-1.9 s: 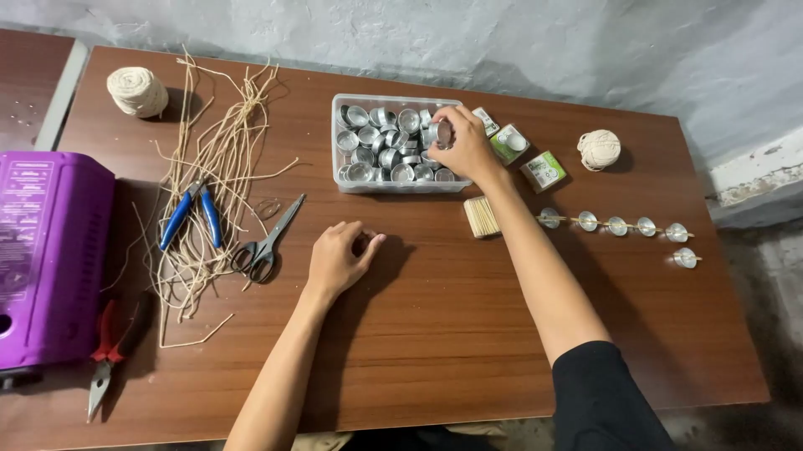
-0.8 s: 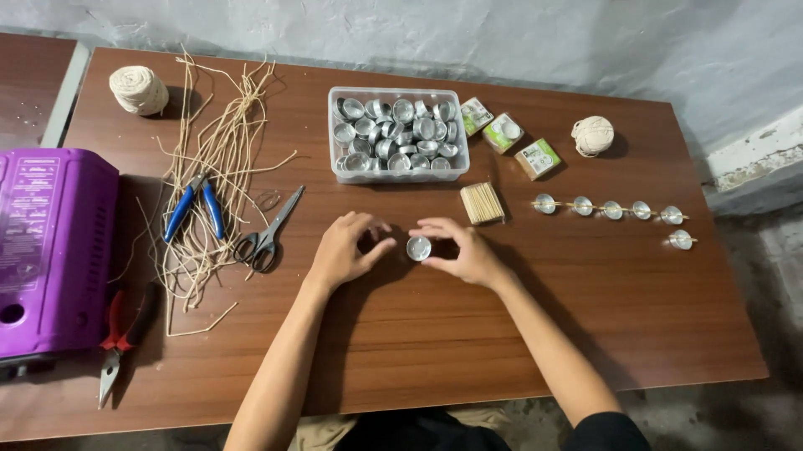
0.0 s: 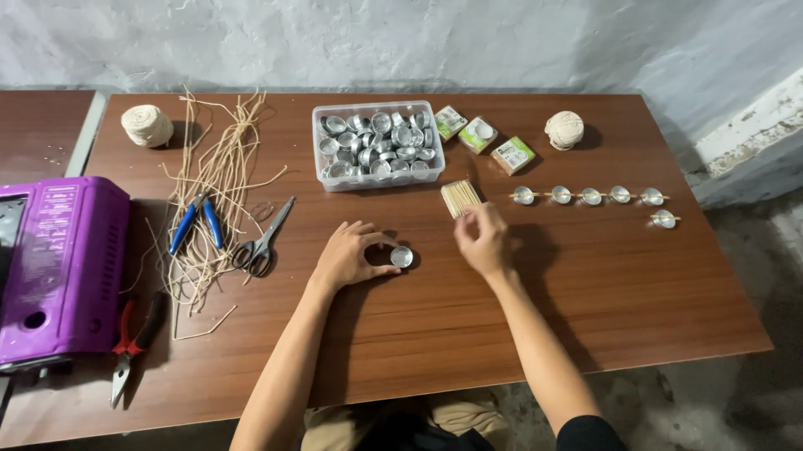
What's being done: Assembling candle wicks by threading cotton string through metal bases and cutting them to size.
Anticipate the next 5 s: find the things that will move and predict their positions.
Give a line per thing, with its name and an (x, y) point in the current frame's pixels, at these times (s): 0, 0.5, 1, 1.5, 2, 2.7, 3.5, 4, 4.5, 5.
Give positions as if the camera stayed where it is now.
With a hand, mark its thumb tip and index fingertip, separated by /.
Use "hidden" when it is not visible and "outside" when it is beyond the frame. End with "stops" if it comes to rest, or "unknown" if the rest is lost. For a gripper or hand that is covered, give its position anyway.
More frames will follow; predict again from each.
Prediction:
pair of toothpicks: hidden hidden hidden hidden hidden (475, 219) (420, 247) (382, 227) stops
left hand: (400, 273)/(396, 247) (386, 236)/(386, 218) (380, 231)/(380, 216) (381, 231)/(380, 217) (382, 232)/(381, 217) (385, 235)/(383, 220) (403, 255)/(404, 233) (371, 226)/(367, 221) (369, 228)/(365, 222) (371, 234)/(370, 231)
right hand: (461, 217)/(461, 211) (448, 220)/(474, 182) (451, 208)/(464, 190) (475, 197)/(478, 192) (473, 227)/(474, 222) (484, 233)/(483, 236) (439, 258)/(438, 257) (482, 236)/(479, 204) (474, 225)/(472, 205) (442, 228)/(439, 215)

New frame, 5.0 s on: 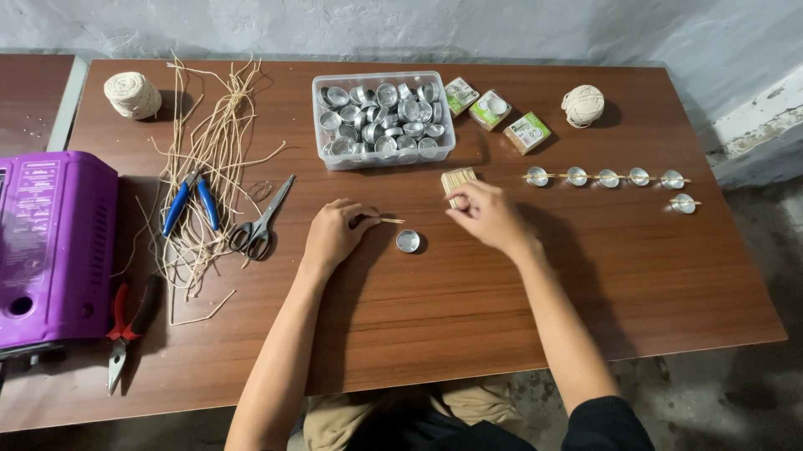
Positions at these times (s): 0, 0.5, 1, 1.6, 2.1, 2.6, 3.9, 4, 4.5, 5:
pack of toothpicks: (459, 183) (462, 181) (462, 181) (467, 170) stops
pair of toothpicks: (389, 219) (392, 217) (394, 216) (391, 219) (393, 218) (388, 219) (368, 228) stops
black-handled scissors: (261, 224) (261, 224) (261, 224) (261, 224) (261, 224) (261, 224) (299, 214) (308, 216) (325, 217) (334, 212)
bent length of cotton string: (208, 317) (208, 317) (208, 317) (208, 317) (208, 317) (208, 317) (243, 282) (247, 277) stops
left hand: (377, 220)/(375, 216) (378, 220)/(375, 216) (373, 221)/(371, 218) (374, 224)/(372, 218) (376, 222)/(373, 216) (373, 226)/(364, 218) (242, 289)/(236, 288) (245, 285)/(238, 285) (256, 281)/(249, 280) (253, 281)/(248, 280)
right hand: (452, 214)/(449, 199) (395, 224)/(399, 215) (407, 218)/(409, 210) (461, 191)/(460, 180) (402, 227)/(404, 211) (404, 216)/(405, 212) (299, 258)/(305, 253) (306, 255)/(311, 241) (335, 248)/(338, 222) (327, 239)/(338, 212)

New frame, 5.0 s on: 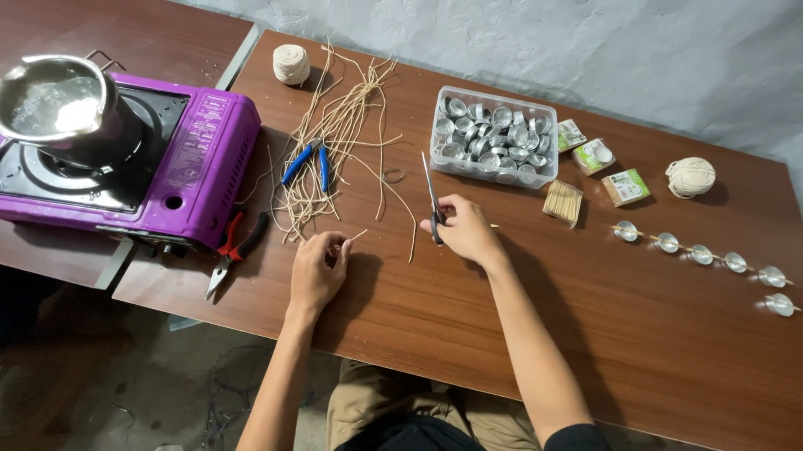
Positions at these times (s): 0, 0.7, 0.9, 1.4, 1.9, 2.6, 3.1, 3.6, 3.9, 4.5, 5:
black-handled scissors: (433, 205) (382, 267) (380, 266) (382, 268) (415, 253) (487, 212) (510, 206) (505, 209) (495, 212) (435, 242) (492, 226)
bent length of cotton string: (353, 238) (356, 237) (357, 238) (349, 243) (333, 249) (311, 257) stops
small coil of thin wire: (394, 175) (394, 175) (394, 175) (394, 175) (394, 175) (394, 175) (394, 175) (394, 175) (405, 170) (416, 170) (457, 209)
long curved cotton string: (394, 192) (394, 192) (394, 192) (394, 192) (394, 192) (412, 187) (403, 172) (372, 170) hidden hidden hidden
left hand: (350, 243)/(347, 240) (358, 240)/(360, 234) (358, 241)/(363, 238) (357, 241)/(363, 238) (336, 244)/(345, 245) (397, 213)/(391, 209) (405, 230)/(403, 218) (344, 211)/(344, 199) (406, 184)/(397, 165) (408, 171)/(407, 164) (453, 222)/(450, 211)
right hand: (425, 226)/(437, 206) (381, 292)/(376, 276) (375, 289)/(373, 274) (376, 286)/(371, 282) (414, 263)/(397, 266) (486, 214)/(471, 202) (507, 206)/(495, 196) (501, 210)/(491, 197) (497, 215)/(479, 207) (422, 263)/(430, 248) (463, 225)/(479, 217)

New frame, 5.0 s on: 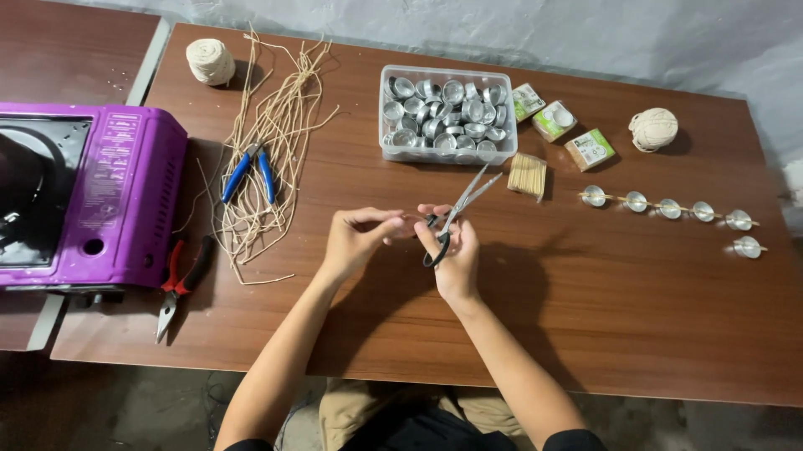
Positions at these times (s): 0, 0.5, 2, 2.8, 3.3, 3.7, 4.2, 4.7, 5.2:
black-handled scissors: (450, 220) (471, 211) (407, 239) (404, 238) (462, 213) (468, 211) (425, 217) (335, 213) (256, 236)
small coil of thin wire: (399, 222) (395, 223) (378, 212) (380, 219) (308, 213) (310, 213) (308, 205) stops
left hand: (408, 223)/(403, 211) (407, 224)/(406, 212) (383, 207)/(386, 201) (391, 214)/(392, 209) (322, 208)/(319, 204) (305, 201)/(294, 198) (375, 229)/(365, 200) (356, 238)/(339, 223) (266, 259)/(241, 246)
right hand: (420, 225)/(436, 212) (434, 216)/(456, 201) (391, 265)/(392, 246) (389, 252)/(394, 262) (438, 235)/(446, 219) (453, 238)/(458, 204) (418, 250)/(418, 219) (428, 241)/(425, 220) (415, 195)/(425, 199)

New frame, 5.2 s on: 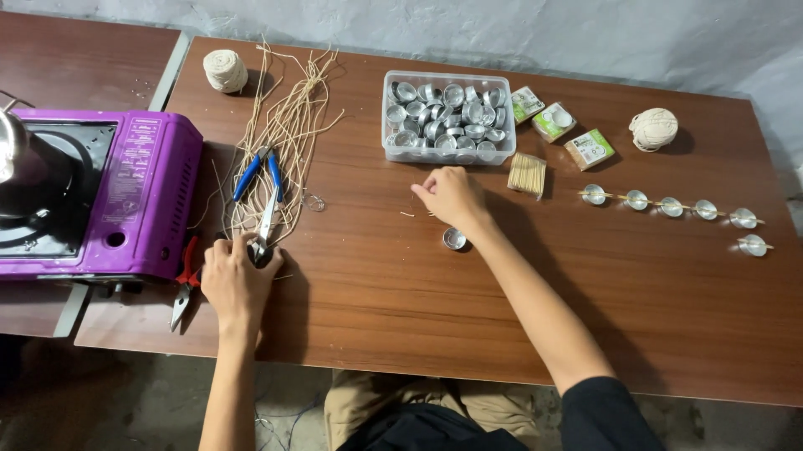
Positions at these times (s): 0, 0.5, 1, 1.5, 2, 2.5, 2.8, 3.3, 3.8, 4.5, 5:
short piece of thin wire: (415, 190) (440, 183) (449, 191) (430, 194) (416, 191) (418, 192) (415, 190) (411, 188) hidden hidden hidden
left hand: (274, 252)/(251, 239) (334, 224)/(331, 213) (448, 191)/(447, 187) (430, 191)/(427, 193) (414, 188)/(409, 195) (416, 187)/(414, 195) (420, 192)/(418, 201) (406, 186)/(401, 194) (421, 193)/(418, 202) (425, 194)/(412, 172) (442, 215)/(439, 211)
right hand: (416, 191)/(425, 195) (444, 183)/(447, 187) (450, 201)/(447, 195) (444, 212)/(444, 209) (442, 206)/(445, 212) (444, 214)/(446, 215) (453, 202)/(460, 206) (452, 206)/(459, 205) (453, 197)/(452, 200) (454, 211)/(456, 218) (444, 216)/(443, 219)

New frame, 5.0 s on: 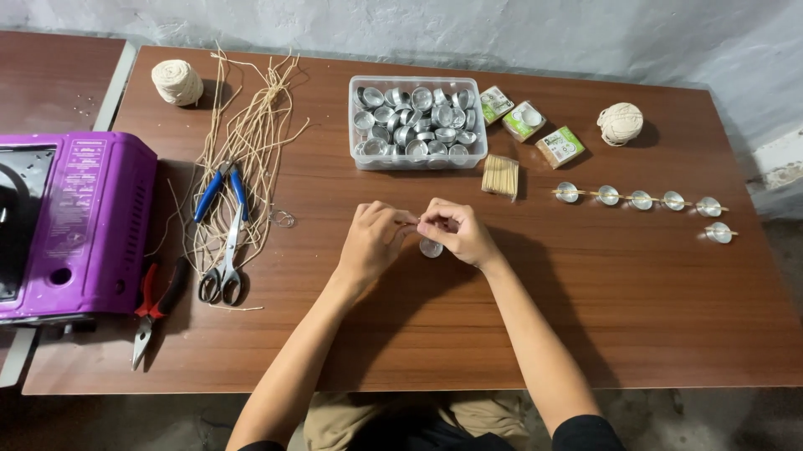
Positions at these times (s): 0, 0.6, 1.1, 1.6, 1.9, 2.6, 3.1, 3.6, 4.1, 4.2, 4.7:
short piece of thin wire: hidden (390, 198) (392, 198) (404, 208) (414, 215) (414, 212) (416, 213) (416, 215) (413, 216) stops
left hand: (415, 226)/(412, 223) (392, 203)/(386, 198) (394, 204)/(392, 197) (406, 210)/(401, 203) (416, 219)/(411, 214) (421, 218)/(416, 214) (417, 217)/(413, 214) (416, 221)/(416, 213) (415, 224)/(412, 210) (418, 223)/(415, 211) (409, 227)/(409, 225)
right hand: (417, 228)/(417, 232) (424, 218)/(432, 215) (439, 219)/(444, 221) (426, 220)/(422, 215) (424, 221)/(420, 216) (424, 217)/(414, 213) (422, 215)/(416, 211) (424, 217)/(416, 214) (423, 217)/(416, 213) (423, 216)/(414, 212) (421, 222)/(414, 221)

